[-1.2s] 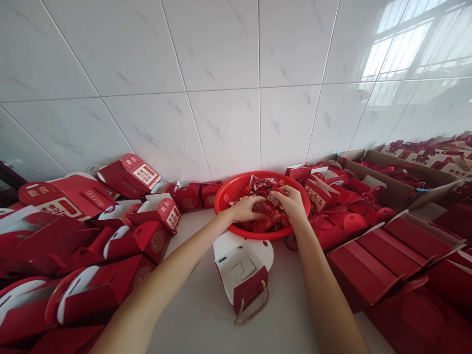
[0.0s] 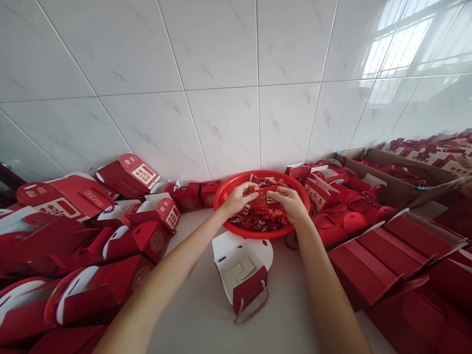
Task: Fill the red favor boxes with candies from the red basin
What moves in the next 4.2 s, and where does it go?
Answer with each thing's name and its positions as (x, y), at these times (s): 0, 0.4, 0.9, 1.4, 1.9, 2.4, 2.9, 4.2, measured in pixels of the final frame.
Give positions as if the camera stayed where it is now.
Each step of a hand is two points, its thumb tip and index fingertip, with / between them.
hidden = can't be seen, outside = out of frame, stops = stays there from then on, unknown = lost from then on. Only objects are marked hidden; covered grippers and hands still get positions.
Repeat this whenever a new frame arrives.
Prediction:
bunch of red candy packets: (270, 197) (276, 192) (278, 189) stops
left hand: (261, 192)/(261, 188) (264, 217)/(267, 207) (261, 219)/(266, 201) (264, 212)/(265, 212) (255, 203)/(265, 198) (253, 209)/(266, 205) (262, 197)/(260, 203) (266, 221)/(271, 217)
right hand: (266, 191)/(266, 192) (280, 180)/(285, 190) (282, 180)/(286, 185) stops

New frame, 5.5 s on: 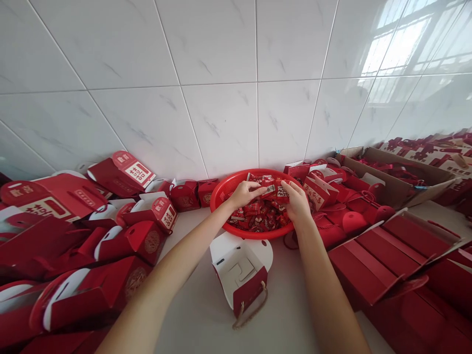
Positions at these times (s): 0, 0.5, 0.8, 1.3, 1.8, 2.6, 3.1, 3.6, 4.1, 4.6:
bunch of red candy packets: (279, 192) (278, 192) (276, 194) (279, 194) (282, 191) (284, 190) (284, 190) (278, 192) (263, 208) (261, 224)
red candy with white label: (268, 189) (269, 188) (266, 185) (273, 187) (277, 185) (279, 184) (278, 184) (274, 188) (254, 210) (252, 231)
small red wrapped candy: hidden hidden hidden hidden hidden (260, 196) (260, 193) (249, 193) (238, 221) (231, 245)
left hand: (269, 188)/(264, 196) (269, 188)/(262, 196) (265, 184)/(260, 193) (261, 182)/(262, 198) (270, 225)/(275, 217) (267, 200)/(268, 203) (266, 194)/(263, 195) (251, 193)/(250, 187) (244, 217)/(244, 211) (239, 248)/(243, 240)
right hand: (280, 180)/(281, 184) (276, 179)/(275, 182) (274, 181)/(273, 185) (283, 179)/(282, 185) (288, 179)/(287, 183) (290, 179)/(289, 183) (289, 178)/(289, 183) (281, 178)/(280, 181) (256, 191)/(262, 202) (249, 210)/(267, 221)

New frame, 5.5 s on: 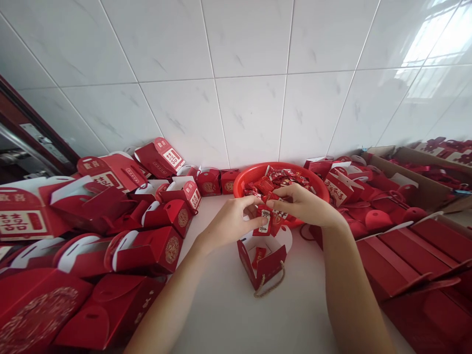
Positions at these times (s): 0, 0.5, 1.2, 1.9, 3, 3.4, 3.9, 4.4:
bunch of red candy packets: (278, 215) (279, 211) (271, 216) (244, 231) (260, 249) (256, 253) stops
red candy with white label: (264, 221) (256, 250) (260, 256) hidden hidden hidden hidden hidden
left hand: (268, 218)/(267, 208) (253, 249)/(254, 257) (267, 220)/(263, 217) (234, 227)/(221, 230) (233, 245)/(243, 236) (233, 250)/(241, 239) (235, 253)/(241, 242) (234, 255)/(242, 249)
right hand: (265, 202)/(285, 211) (272, 199)/(294, 206) (268, 208)/(278, 218) (259, 236)/(259, 236) (256, 238)/(253, 231) (265, 241)/(251, 246) (260, 259)/(254, 255) (270, 244)/(265, 240)

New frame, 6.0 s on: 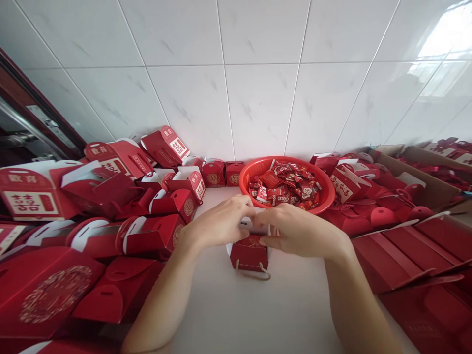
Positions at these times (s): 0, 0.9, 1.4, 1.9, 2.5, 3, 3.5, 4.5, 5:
red favor box with rope handles: (249, 250) (247, 251) (253, 251) (253, 248) (256, 246) (261, 243) stops
left hand: (245, 231)/(255, 232) (224, 225)/(224, 230) (250, 251)/(244, 245) (249, 253)/(242, 241) (242, 237)/(239, 240) (247, 233)/(245, 235) unknown

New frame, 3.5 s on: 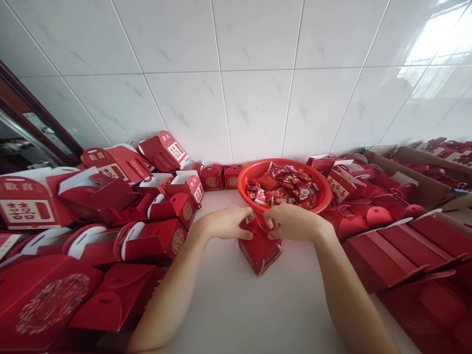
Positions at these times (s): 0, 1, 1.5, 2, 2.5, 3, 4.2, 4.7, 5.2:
red favor box with rope handles: (260, 246) (260, 245) (260, 245) (260, 244) (260, 245) (259, 244) (260, 253) (261, 253) (261, 258)
right hand: (273, 234)/(272, 233) (273, 235)/(263, 234) (274, 235)/(263, 233) (274, 235)/(263, 233) (273, 237)/(264, 235) (271, 233)/(276, 237) (287, 243)/(286, 241) (282, 248)/(283, 249) (287, 240)/(292, 247)

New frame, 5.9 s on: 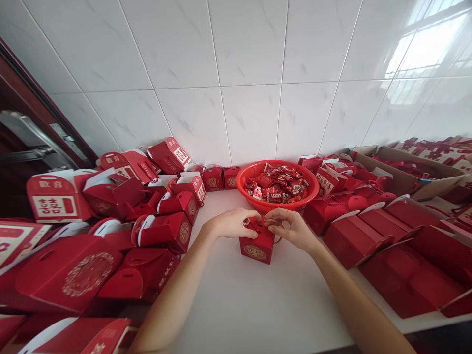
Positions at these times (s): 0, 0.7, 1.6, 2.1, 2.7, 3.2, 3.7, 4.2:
red favor box with rope handles: (257, 240) (258, 239) (257, 240) (270, 232) (271, 245) (284, 239) (272, 249) (272, 244)
left hand: (258, 237)/(259, 225) (257, 209)/(257, 201) (263, 226)/(267, 218) (265, 210)/(279, 199) (277, 212)/(283, 203) (281, 233)/(287, 213) (285, 224)/(281, 225) (279, 217)/(277, 221)
right hand: (268, 228)/(266, 221) (266, 224)/(260, 222) (265, 226)/(263, 210) (276, 212)/(274, 194) (274, 220)/(276, 196) (287, 210)/(288, 197) (279, 223)/(275, 210) (277, 217)/(283, 226)

